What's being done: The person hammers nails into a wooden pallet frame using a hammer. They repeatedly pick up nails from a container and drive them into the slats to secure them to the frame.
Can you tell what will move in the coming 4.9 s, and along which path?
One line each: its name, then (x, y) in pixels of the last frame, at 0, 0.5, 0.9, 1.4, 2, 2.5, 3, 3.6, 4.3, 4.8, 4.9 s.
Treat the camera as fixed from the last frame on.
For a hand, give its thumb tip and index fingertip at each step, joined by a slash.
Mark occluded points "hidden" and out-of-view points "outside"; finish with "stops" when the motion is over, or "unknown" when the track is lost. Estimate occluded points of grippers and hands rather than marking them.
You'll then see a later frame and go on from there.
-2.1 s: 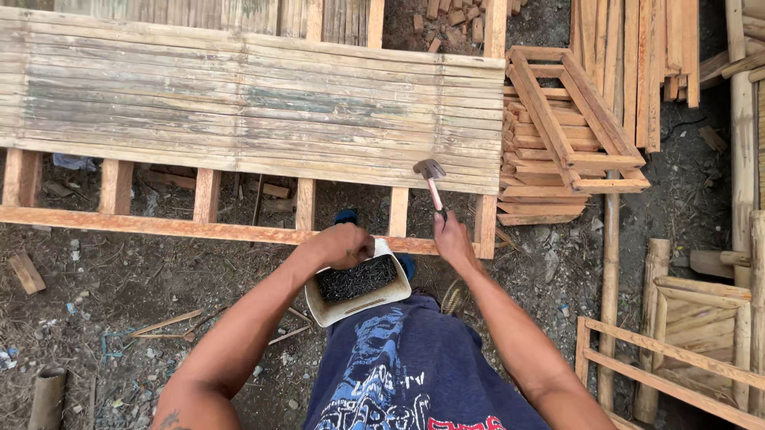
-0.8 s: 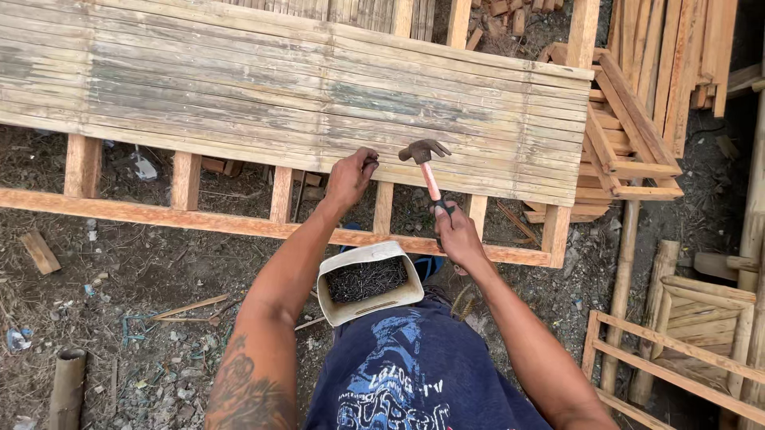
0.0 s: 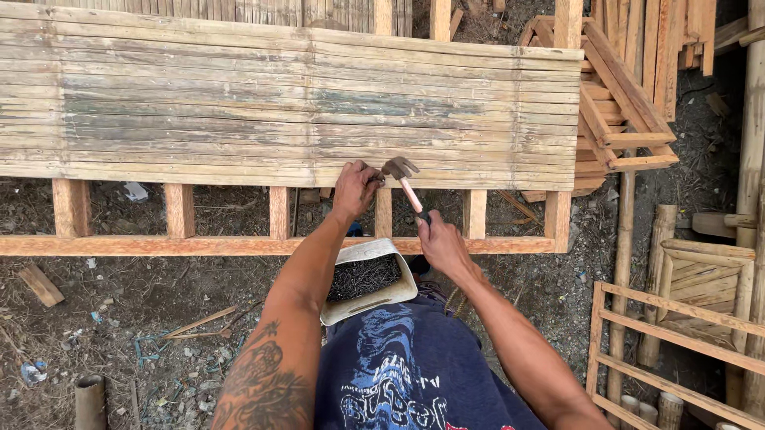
claw hammer with pinkish handle and black grip: (411, 195) (427, 169) (426, 169) (408, 194) (403, 183) (402, 178) (372, 160) (359, 142) (353, 154) (381, 145) (414, 183)
small dark nail: hidden hidden hidden hidden hidden hidden (317, 172) (324, 146) hidden hidden hidden
left hand: (377, 182)/(379, 174) (360, 176)/(373, 154) (357, 176)/(369, 153) (367, 191)/(372, 180) (364, 278)/(369, 270) (361, 292)/(369, 274) (313, 177)/(318, 168) (321, 151)/(320, 143) (306, 150)/(314, 118) (289, 213)/(299, 208) (279, 251)/(290, 249)
right hand: (420, 220)/(427, 223) (431, 207)/(430, 212) (428, 208)/(431, 211) (417, 213)/(427, 214) (412, 212)/(423, 210) (409, 207)/(421, 207) (384, 190)/(383, 195) (364, 184)/(370, 182) (355, 183)/(361, 190) (372, 185)/(374, 186) (371, 201)/(373, 195)

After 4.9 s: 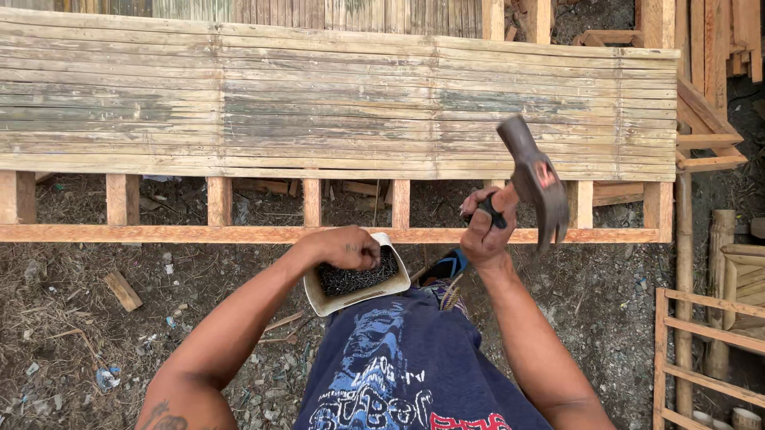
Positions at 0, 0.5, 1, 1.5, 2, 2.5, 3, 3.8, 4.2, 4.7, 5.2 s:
claw hammer with pinkish handle and black grip: (512, 195) (466, 221) (429, 194) (380, 183) (375, 179) (383, 214) (381, 196) (379, 148) (370, 168) (375, 175) (381, 180)
left hand: (365, 263)/(373, 262) (348, 276)/(359, 267) (362, 233)/(367, 221) (344, 175)/(339, 169) (344, 179)/(339, 173) (294, 151)/(302, 167) (295, 152)/(299, 170) (297, 152)/(308, 165) (294, 158)/(306, 168) (321, 182)/(326, 180) (351, 310)/(359, 298)
right hand: (472, 211)/(469, 207) (449, 221)/(448, 220) (434, 217)/(442, 216) (394, 204)/(400, 201) (392, 201)/(403, 201) (400, 223)/(413, 218) (397, 215)/(407, 218) (387, 176)/(389, 178) (382, 193)/(389, 193) (385, 195)/(396, 195) (387, 202)/(399, 211)

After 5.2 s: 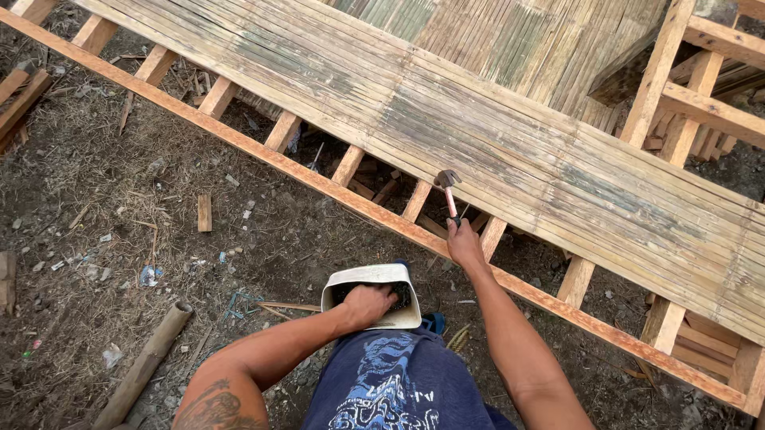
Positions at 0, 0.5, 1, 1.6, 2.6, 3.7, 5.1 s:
claw hammer with pinkish handle and black grip: (451, 202) (406, 178) (395, 154) (421, 139) (390, 147) (386, 152) (362, 78)
left hand: (382, 304)/(391, 297) (358, 233)/(362, 226) (374, 141)/(374, 135) (364, 136)/(380, 118) (350, 129)/(360, 126) (319, 215)/(335, 214) (331, 87)/(344, 71)
right hand: (449, 221)/(455, 235) (404, 198)/(411, 209) (393, 175)/(398, 182) (405, 159)/(404, 161) (388, 167)/(394, 178) (384, 170)/(391, 181) (348, 96)/(352, 105)

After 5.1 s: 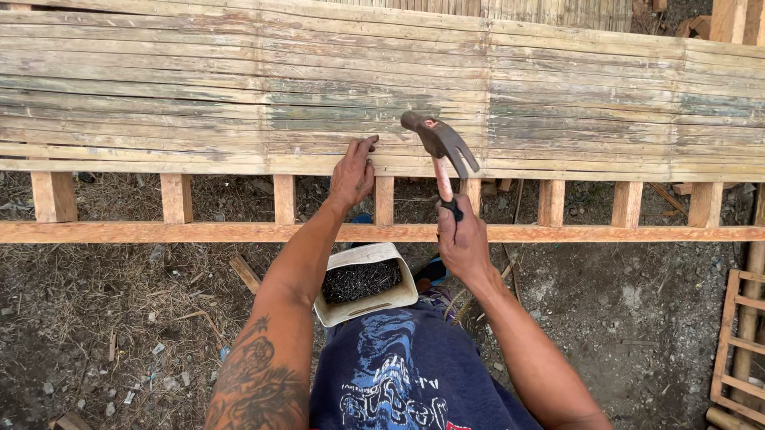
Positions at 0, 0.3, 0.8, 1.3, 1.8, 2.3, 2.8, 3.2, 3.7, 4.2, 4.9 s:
claw hammer with pinkish handle and black grip: (442, 176) (425, 169) (457, 163) (448, 181) (414, 171) (361, 163) (335, 125) (333, 93) (318, 55) (354, 30) (332, 59)
small dark nail: hidden hidden hidden hidden hidden hidden (250, 114) (305, 36) (306, 39) hidden hidden
left hand: (369, 166)/(378, 141) (366, 167)/(375, 135) (368, 166)/(376, 137) (363, 159)/(372, 139) (339, 301)/(345, 296) (308, 290)/(307, 278) (248, 119)/(251, 109) (302, 38)/(302, 30) (304, 42)/(301, 34) (285, 70)/(264, 32) (277, 90)/(260, 44)
right hand: (441, 211)/(440, 211) (435, 204)/(441, 211) (453, 209)/(451, 206) (445, 212)/(444, 202) (415, 198)/(423, 203) (366, 189)/(376, 195) (333, 165)/(341, 158) (329, 127)/(340, 126) (323, 98)/(332, 98) (337, 80)/(344, 76) (331, 91)/(341, 94)

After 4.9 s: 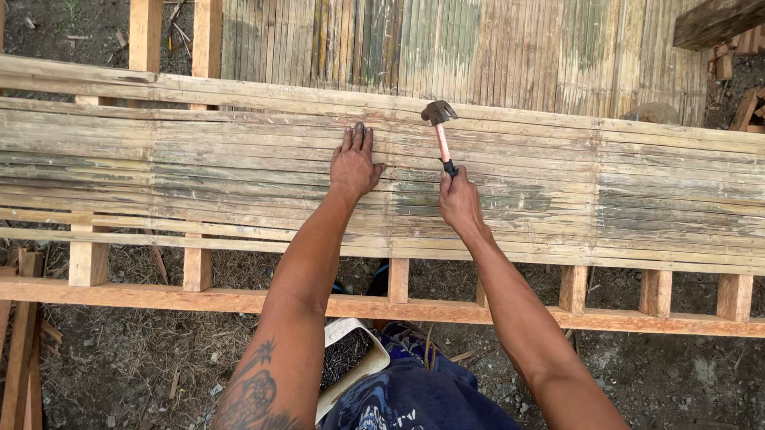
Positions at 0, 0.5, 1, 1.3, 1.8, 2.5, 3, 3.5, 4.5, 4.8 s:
claw hammer with pinkish handle and black grip: (442, 142) (427, 146) (362, 200) (353, 203) (342, 200) (343, 129) (346, 131) (368, 162) (337, 165) (347, 159)
small dark nail: hidden hidden hidden hidden (285, 237) (328, 110) hidden hidden hidden hidden
left hand: (382, 166)/(367, 126) (374, 189)/(368, 167) (327, 332)/(330, 325) (304, 330)/(306, 321) (281, 238)/(281, 229) (329, 111)/(324, 107) (300, 117)/(301, 100) (303, 118)/(294, 100) (253, 121)/(247, 101) (242, 121)/(229, 74)
right hand: (441, 171)/(448, 172) (431, 180)/(440, 179) (370, 228)/(381, 223) (359, 237)/(369, 232) (346, 231)/(359, 234) (341, 159)/(348, 153) (346, 166)/(354, 170) (359, 191)/(365, 194) (333, 193)/(340, 198) (338, 190)/(345, 193)

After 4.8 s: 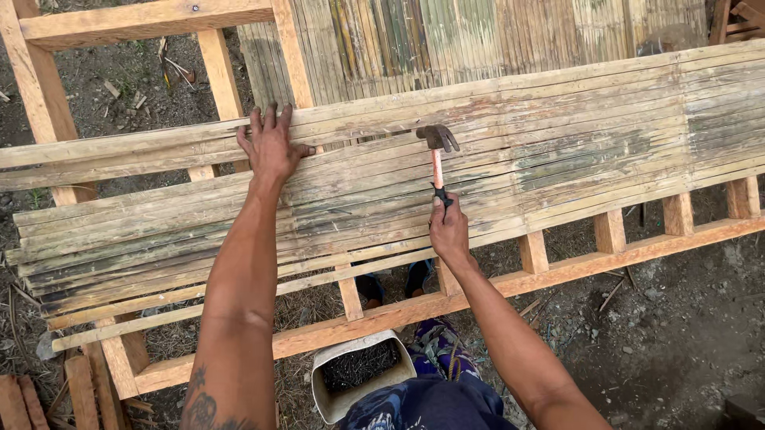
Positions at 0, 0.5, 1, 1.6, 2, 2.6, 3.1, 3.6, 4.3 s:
claw hammer with pinkish handle and black grip: (438, 167) (479, 128) (430, 139) (433, 148) (470, 99) (428, 143) (373, 182) (352, 158) (367, 168)
small dark nail: hidden hidden hidden hidden hidden hidden (319, 162) (330, 135) hidden
left hand: (310, 155)/(288, 109) (310, 153)/(283, 106) (299, 136)/(283, 102) (388, 349)/(386, 343) (394, 351)/(391, 343) (383, 371)/(378, 367) (318, 165)/(316, 159) (333, 142)/(329, 135) (315, 151)/(288, 116)
right hand: (439, 201)/(440, 201) (457, 167)/(457, 167) (441, 172)/(446, 165) (436, 178)/(443, 173) (476, 151)/(474, 147) (432, 172)/(437, 174) (385, 216)/(389, 212) (365, 190)/(371, 188) (381, 204)/(383, 205)

